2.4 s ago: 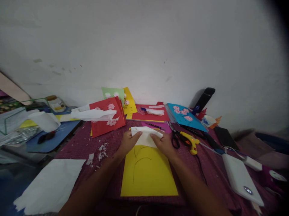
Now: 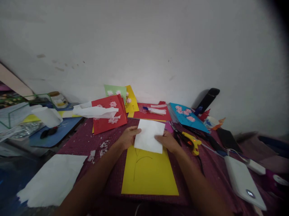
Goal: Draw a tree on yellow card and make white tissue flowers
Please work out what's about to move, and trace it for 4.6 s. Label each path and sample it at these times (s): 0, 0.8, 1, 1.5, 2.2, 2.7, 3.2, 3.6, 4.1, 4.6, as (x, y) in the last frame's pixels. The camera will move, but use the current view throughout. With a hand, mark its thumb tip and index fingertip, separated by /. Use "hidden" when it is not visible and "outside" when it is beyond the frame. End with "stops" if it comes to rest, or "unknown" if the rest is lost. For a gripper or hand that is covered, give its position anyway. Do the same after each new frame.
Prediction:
folded white tissue: (149, 136) (148, 135) (149, 137) (149, 138) (149, 138) (148, 138) (148, 142) stops
left hand: (141, 130)/(144, 129) (142, 133)/(143, 132) (143, 134)/(144, 134) (143, 133)/(144, 133) (141, 130)/(142, 130) (141, 130)/(142, 128) (139, 133)/(140, 129) (138, 132)/(137, 131) stops
right hand: (154, 137)/(153, 137) (156, 134)/(154, 134) (156, 133)/(154, 133) (155, 133)/(153, 132) (155, 133)/(153, 132) (156, 133)/(154, 131) (157, 135)/(155, 131) (157, 136)/(157, 134) stops

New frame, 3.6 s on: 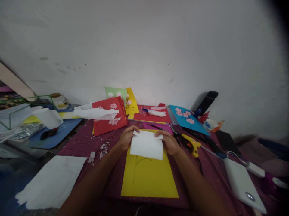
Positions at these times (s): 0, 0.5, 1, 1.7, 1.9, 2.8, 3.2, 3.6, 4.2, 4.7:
folded white tissue: (147, 145) (146, 145) (146, 144) (147, 140) (148, 139) (148, 138) (148, 136) stops
left hand: (138, 134)/(137, 132) (137, 134)/(137, 133) (138, 133)/(137, 132) (142, 135)/(143, 130) (142, 139)/(143, 136) (141, 136)/(143, 134) (140, 132)/(142, 135) (143, 135)/(143, 132) stops
right hand: (157, 138)/(157, 136) (158, 138)/(157, 137) (157, 138)/(158, 137) (155, 136)/(152, 133) (156, 135)/(152, 133) (154, 138)/(152, 137) (154, 137)/(152, 136) (152, 136)/(151, 136) (150, 138)/(148, 135) (153, 135)/(151, 135)

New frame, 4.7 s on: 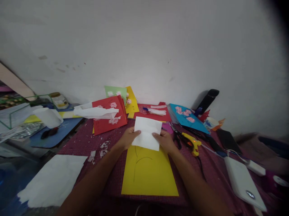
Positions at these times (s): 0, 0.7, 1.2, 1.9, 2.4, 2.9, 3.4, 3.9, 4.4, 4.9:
folded white tissue: (147, 133) (149, 141) (149, 140) (149, 140) (149, 141) (148, 142) (146, 140) (150, 157) (148, 141) (148, 144)
left hand: (142, 132)/(143, 130) (139, 136)/(140, 135) (136, 139)/(139, 137) (135, 138)/(138, 139) (135, 138)/(139, 139) (139, 135)/(139, 140) (141, 135)/(138, 130) (146, 147)/(145, 139) (148, 136)/(148, 133) (149, 140)/(150, 137)
right hand: (153, 134)/(152, 134) (157, 137)/(158, 135) (158, 135)/(156, 133) (159, 136)/(157, 136) (160, 137)/(156, 137) (158, 136)/(155, 138) (153, 138)/(155, 135) (149, 146)/(149, 150) (152, 133)/(150, 136) (154, 132)/(152, 136)

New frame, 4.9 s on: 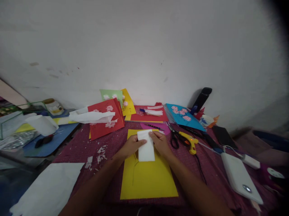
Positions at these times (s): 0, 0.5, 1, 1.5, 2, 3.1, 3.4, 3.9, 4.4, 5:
folded white tissue: (146, 146) (143, 141) (139, 137) (140, 137) (141, 138) (131, 132) (131, 134) (132, 136) stops
black-handled scissors: (174, 135) (174, 135) (174, 135) (174, 136) (177, 137) (152, 184) (148, 181) (145, 180) (144, 175) (139, 183)
left hand: (147, 141)/(147, 139) (143, 137)/(144, 135) (140, 132)/(140, 131) (140, 133)/(140, 131) (141, 135)/(140, 132) (132, 130)/(134, 128) (132, 130)/(134, 128) (133, 133)/(134, 133) (133, 134)/(134, 133) (133, 134)/(136, 131)
right hand: (151, 133)/(149, 138) (147, 137)/(147, 142) (145, 139)/(146, 144) (177, 142)/(180, 140) (178, 141)/(182, 139) (164, 201)/(150, 179) (155, 193)/(147, 174) (152, 193)/(144, 173) (151, 184)/(145, 171) (146, 192)/(138, 178)

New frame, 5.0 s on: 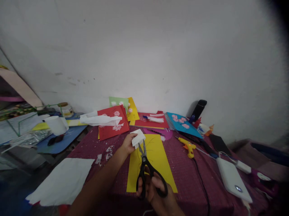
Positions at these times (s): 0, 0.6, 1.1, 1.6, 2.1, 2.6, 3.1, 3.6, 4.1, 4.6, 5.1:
folded white tissue: (138, 138) (138, 137) (139, 138) (141, 140) (142, 141) (142, 142) (143, 142) (143, 139) (140, 137) (142, 137) (143, 137)
black-handled scissors: (147, 168) (169, 162) (169, 165) (177, 167) (177, 167) (177, 167) (177, 167) (168, 163) (170, 165) (172, 164) (174, 164)
right hand: (151, 178)/(144, 169) (175, 171)/(172, 161) (176, 166)/(174, 162) (145, 146)/(147, 138) (147, 144)/(146, 136) (151, 144)/(148, 140) (151, 146)/(149, 140) (178, 166)/(175, 161) (182, 178)/(176, 166) unknown

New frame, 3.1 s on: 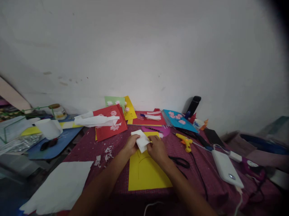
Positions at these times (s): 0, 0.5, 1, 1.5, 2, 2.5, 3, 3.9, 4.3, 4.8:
folded white tissue: (142, 140) (142, 138) (138, 135) (140, 135) (142, 135) (142, 135) (142, 135) (144, 137) stops
black-handled scissors: (177, 163) (168, 159) (170, 160) (171, 160) (173, 159) (177, 163) (165, 167) (161, 159) stops
right hand: (151, 144)/(148, 138) (177, 161)/(174, 157) (181, 172)/(175, 161) unknown

